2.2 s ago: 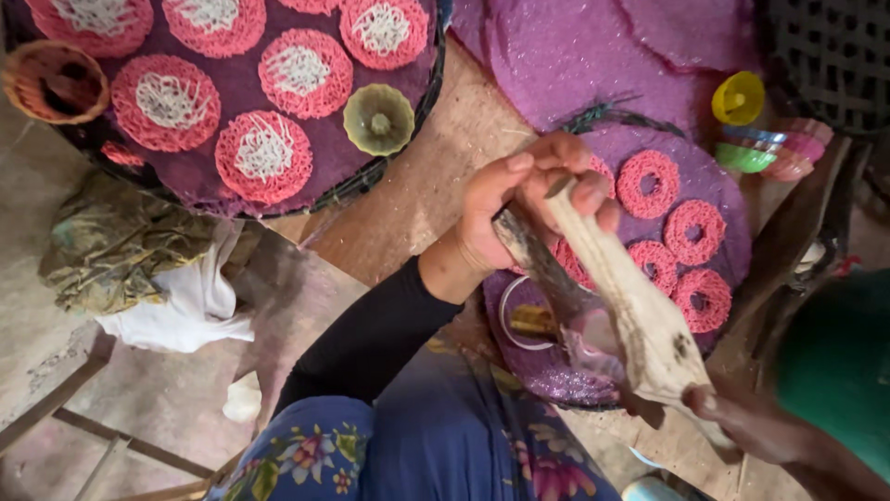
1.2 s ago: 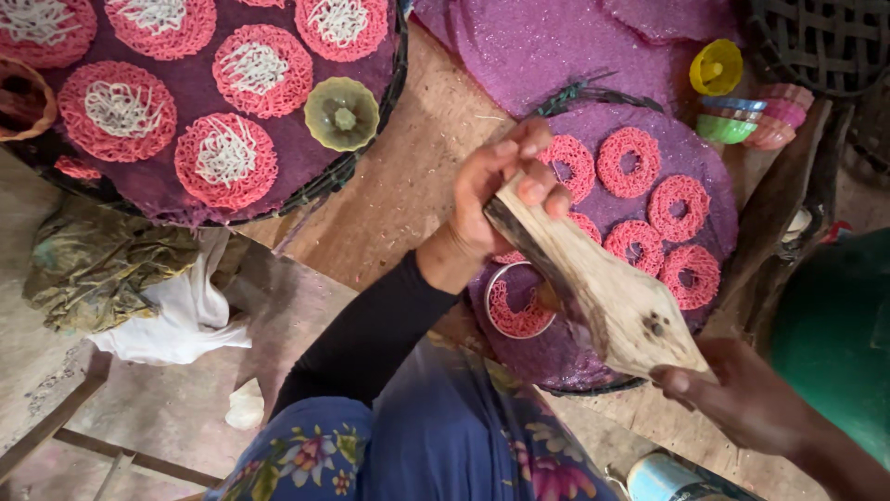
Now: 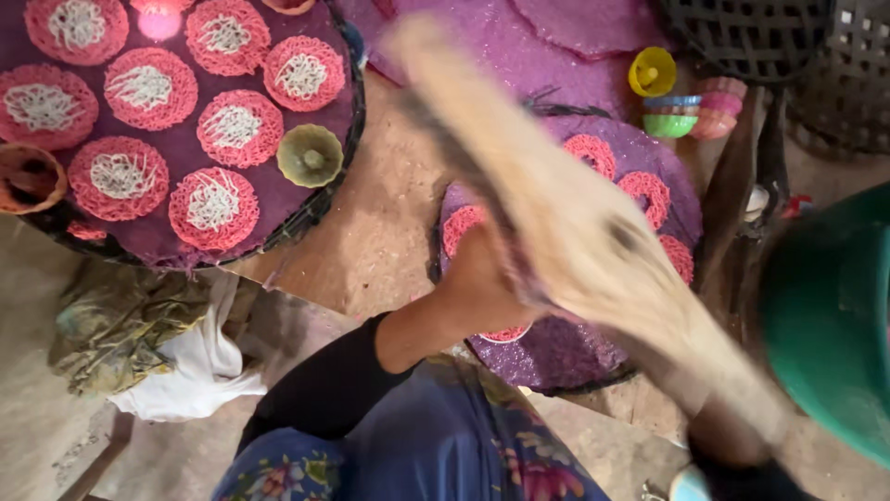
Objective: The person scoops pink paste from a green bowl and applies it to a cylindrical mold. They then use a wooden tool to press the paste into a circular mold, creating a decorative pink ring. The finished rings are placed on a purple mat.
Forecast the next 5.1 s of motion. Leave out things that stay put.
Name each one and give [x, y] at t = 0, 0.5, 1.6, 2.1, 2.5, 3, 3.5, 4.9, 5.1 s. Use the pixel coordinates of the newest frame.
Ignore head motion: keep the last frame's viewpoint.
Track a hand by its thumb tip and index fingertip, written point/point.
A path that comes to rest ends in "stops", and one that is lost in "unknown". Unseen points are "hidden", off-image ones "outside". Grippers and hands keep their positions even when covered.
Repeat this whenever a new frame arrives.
light wooden press plunger: [591, 237] [509, 219] [508, 189] [500, 183] [501, 181] [521, 184] [761, 341] [650, 287] [629, 280]
wooden press barrel with brass nozzle: [508, 250] [446, 251] [486, 245] [479, 240] [479, 238] [500, 242] [677, 315] [605, 284] [582, 279]
white ring mold: [503, 323] [504, 305] [506, 304] [504, 302] [510, 304] [574, 319] [571, 305] stops
left hand: [571, 297]/[569, 247] [514, 267]/[501, 216] [520, 255]/[514, 215] [519, 249]/[510, 208] [522, 248]/[517, 206] [540, 257]/[537, 213] [687, 378]/[742, 302] [586, 142]/[566, 180] [564, 128]/[546, 168]
right hand: [602, 346]/[591, 306] [505, 341]/[512, 277] [503, 344]/[513, 272] [501, 343]/[520, 266] [513, 348]/[534, 266] [549, 348]/[602, 302] [766, 465]/[716, 375] [662, 334]/[683, 373] [634, 327]/[650, 356]

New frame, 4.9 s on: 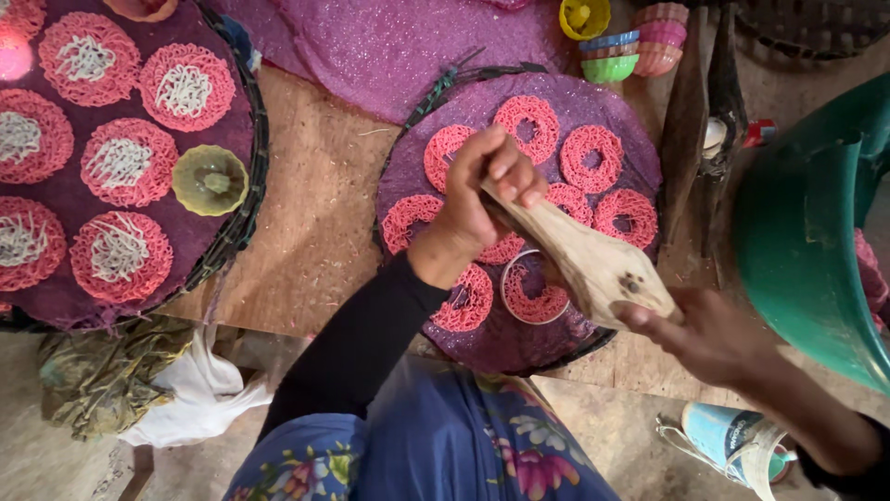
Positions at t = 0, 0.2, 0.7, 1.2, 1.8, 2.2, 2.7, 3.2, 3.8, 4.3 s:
light wooden press plunger: [601, 267] [576, 266] [624, 304] [511, 234] [432, 222] [431, 223] [515, 359] [837, 500] outside outside
wooden press barrel with brass nozzle: [553, 271] [527, 273] [561, 302] [454, 248] [299, 171] [312, 182] [432, 289] [617, 454] [785, 461] [815, 380]
white ring mold: [535, 287] [535, 287] [535, 287] [537, 301] [601, 294] [610, 301] [626, 292] stops
left hand: [496, 129]/[486, 173] [465, 121]/[458, 167] [494, 221]/[506, 234] [530, 267]/[527, 241] [473, 260]/[462, 220] [477, 269]/[460, 224] [590, 404]/[605, 387] [663, 418]/[704, 381] [722, 410]/[751, 336] [740, 379]/[848, 305]
right hand: [625, 309]/[658, 339] [593, 309]/[622, 328] [648, 349]/[666, 371] [531, 341]/[564, 285] [575, 336]/[667, 272] [579, 330]/[675, 286] [751, 452]/[771, 376] outside outside outside

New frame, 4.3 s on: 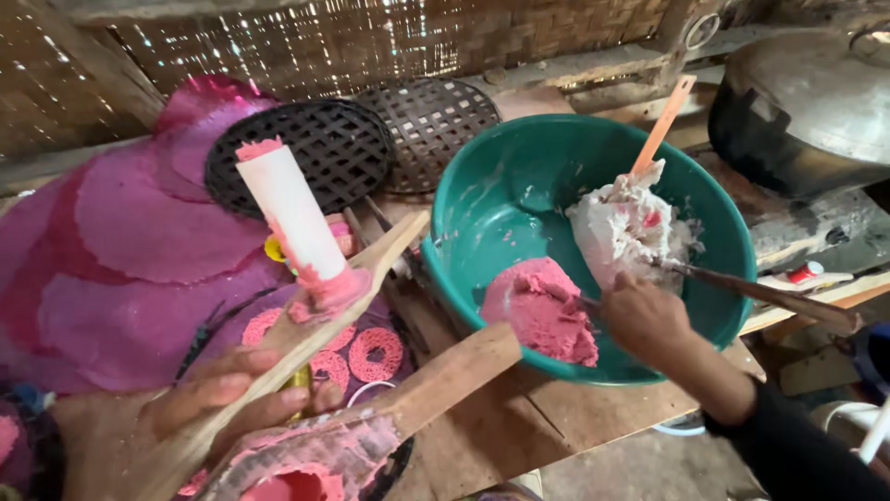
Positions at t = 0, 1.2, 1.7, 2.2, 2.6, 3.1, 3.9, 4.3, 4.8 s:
light wooden press plunger: [317, 285] [350, 310] [378, 284] [201, 299] [201, 305] [205, 315] [416, 410] [352, 456] [337, 419]
wooden press barrel with brass nozzle: [320, 459] [375, 454] [418, 396] [296, 376] [280, 382] [111, 373] [216, 498] outside [270, 460]
wooden-handled pink paste spatula: [591, 306] [616, 361] [572, 389] [378, 459] [390, 422] [576, 362] [584, 418] stops
left hand: [246, 491]/[283, 400] [402, 392]/[356, 391] [437, 367]/[427, 355] [301, 365]/[281, 335] [278, 347]/[230, 329] [197, 358]/[148, 320] [232, 494]/[235, 465] outside outside/[159, 496]
right hand: [604, 314]/[615, 310] [644, 367]/[619, 354] [632, 398]/[613, 369] [472, 457]/[455, 419] [444, 414]/[448, 389] [581, 376]/[583, 364] [418, 434]/[401, 380] outside/[368, 421] outside/[341, 495]

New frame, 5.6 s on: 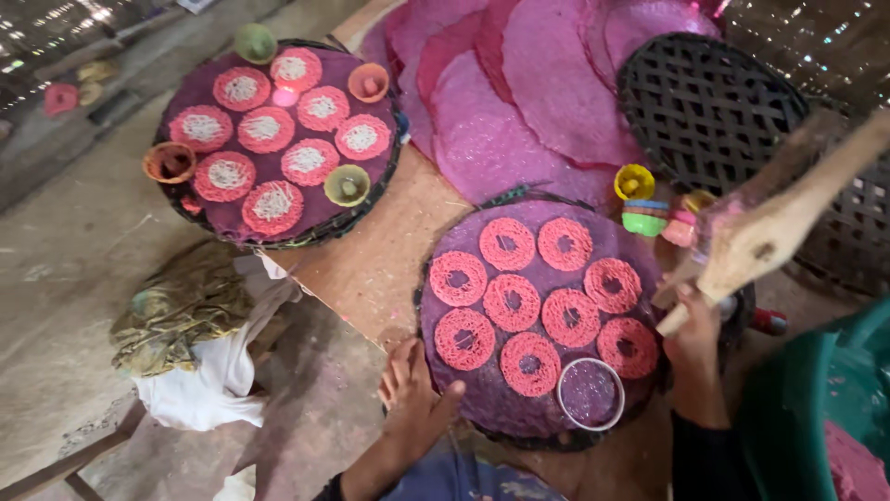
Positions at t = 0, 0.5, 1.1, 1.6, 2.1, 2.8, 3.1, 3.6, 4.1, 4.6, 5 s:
light wooden press plunger: [768, 234] [870, 402] [792, 491] [614, 384] [474, 300] [463, 302] [456, 294] [428, 303] [467, 282] [291, 276] [235, 259]
wooden press barrel with brass nozzle: [723, 216] [782, 339] [728, 413] [548, 340] [484, 345] [476, 345] [474, 331] [448, 342] [488, 315] [383, 315] [314, 314]
white ring mold: [591, 394] [591, 394] [591, 394] [591, 394] [591, 394] [591, 394] [591, 394] [591, 394] [591, 394] [478, 361] [471, 333]
woven tray with purple mat and pink rings: [540, 320] [534, 342] [536, 312] [537, 302] stops
left hand: [459, 383]/[414, 341] [428, 314]/[408, 294] [489, 202]/[474, 205] [478, 182]/[552, 145] [369, 207]/[424, 196] [405, 219]/[423, 224] [411, 207]/[424, 216] [381, 216]/[400, 224] [427, 278]/[474, 266] [363, 305]/[353, 277] [315, 294]/[309, 277]
right hand: [685, 289]/[686, 266] [713, 420]/[727, 363] [640, 478]/[671, 421] outside/[629, 434] [617, 413]/[599, 408] [564, 403]/[571, 409] [542, 393]/[565, 402] [515, 393]/[546, 422] [599, 385]/[559, 379] [452, 391]/[494, 323] [441, 363]/[488, 273]

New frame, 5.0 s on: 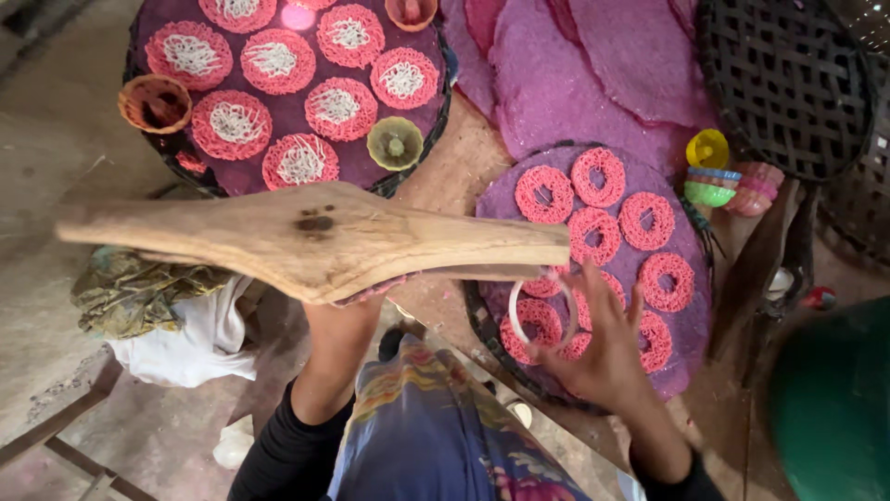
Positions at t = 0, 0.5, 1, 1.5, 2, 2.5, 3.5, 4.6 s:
light wooden press plunger: [320, 239] [224, 226] outside outside outside stops
wooden press barrel with brass nozzle: [375, 288] [463, 186] [568, 63] [595, 18] [608, 36] stops
white ring mold: [542, 310] [494, 206] [738, 328] [733, 386] stops
dark wooden press plunger: [751, 271] [751, 271] [751, 271] [751, 271] [822, 287] [653, 260] [613, 254] [670, 344]
dark wooden press barrel: [797, 285] [797, 285] [797, 285] [797, 285] [695, 277] [592, 269] [565, 272] [613, 343]
left hand: [388, 271]/[377, 250] [323, 241]/[316, 222] [596, 80]/[595, 44] [617, 40]/[605, 44] [711, 137]/[693, 77] [550, 41]/[617, 103] [535, 71]/[553, 127] [623, 178]/[629, 223]
right hand: [525, 347]/[588, 256] [491, 244]/[539, 154] [701, 337]/[787, 312] [739, 296]/[828, 305] [793, 341]/[796, 332] [695, 305]/[643, 329] [659, 296]/[639, 319] [709, 385]/[675, 412]

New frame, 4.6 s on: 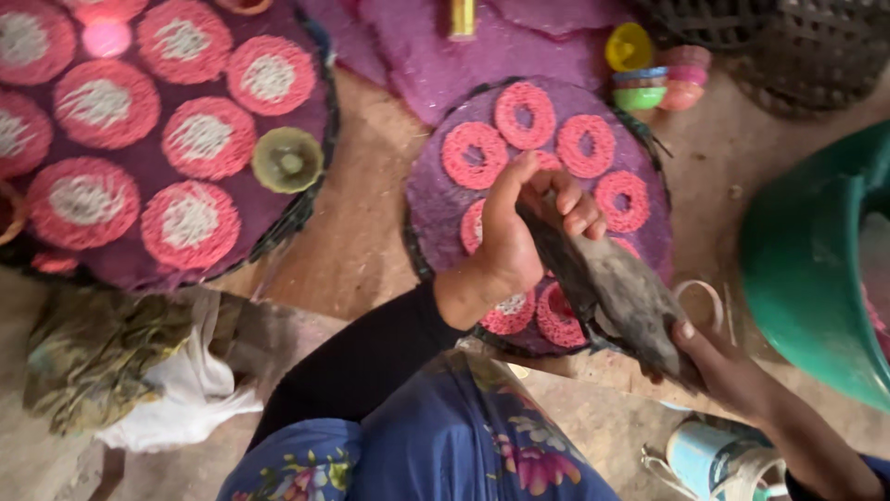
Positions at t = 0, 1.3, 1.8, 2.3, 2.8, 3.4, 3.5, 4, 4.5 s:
dark wooden press plunger: [629, 295] [630, 219] [686, 218] [690, 243] [668, 227] [653, 369] [679, 432] outside outside
dark wooden press barrel: [577, 292] [588, 243] [632, 248] [640, 274] [618, 274] [531, 351] [529, 339] [766, 399] outside
left hand: [527, 159]/[548, 211] [549, 96]/[555, 136] [616, 92]/[619, 137] [630, 129]/[626, 163] [742, 279]/[730, 256] [528, 362]/[537, 324] [513, 384]/[518, 350] [827, 452]/[841, 415] outside
right hand: [675, 322]/[649, 354] [662, 244]/[664, 297] [712, 269]/[700, 303] [711, 283]/[706, 333] [718, 291]/[720, 287] [642, 294]/[674, 273] [677, 365]/[711, 322] outside outside

